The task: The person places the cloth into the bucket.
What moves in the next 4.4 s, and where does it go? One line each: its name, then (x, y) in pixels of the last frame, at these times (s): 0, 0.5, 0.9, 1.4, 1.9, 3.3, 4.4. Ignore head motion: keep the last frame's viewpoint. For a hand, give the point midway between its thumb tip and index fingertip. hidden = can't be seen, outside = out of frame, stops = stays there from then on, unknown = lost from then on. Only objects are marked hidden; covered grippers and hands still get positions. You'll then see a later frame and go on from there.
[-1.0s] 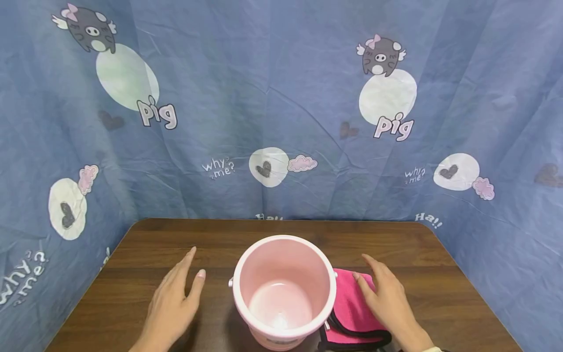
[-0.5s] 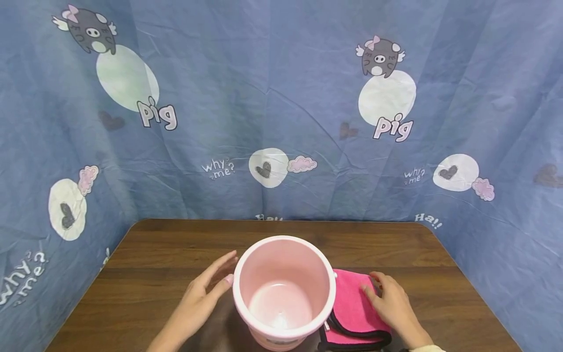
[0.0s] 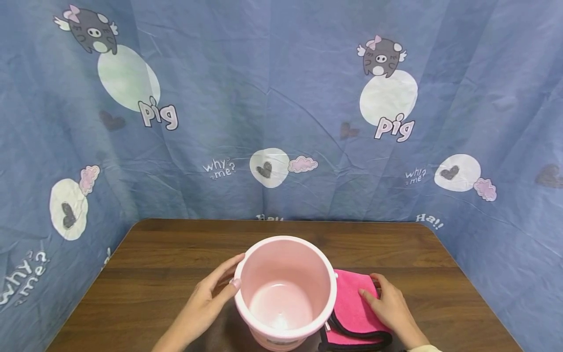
pink cloth with black trim: (355, 310) (355, 310) (355, 310) (355, 310) (356, 309) (380, 280) (382, 270)
right hand: (356, 282) (354, 283) (355, 284) (356, 284) (358, 283) (381, 249) (393, 238)

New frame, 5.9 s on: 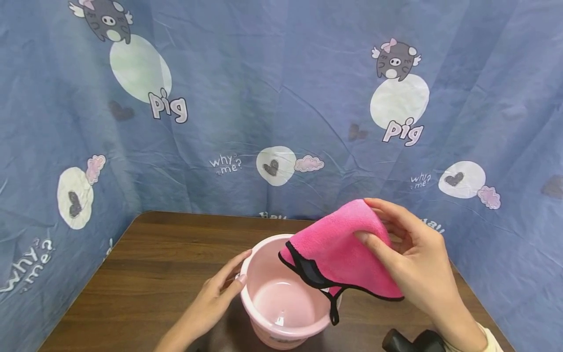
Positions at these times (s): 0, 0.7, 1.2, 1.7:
pink cloth with black trim: (341, 249) (298, 270) (289, 284) (289, 290)
right hand: (350, 220) (297, 237) (284, 254) (278, 263)

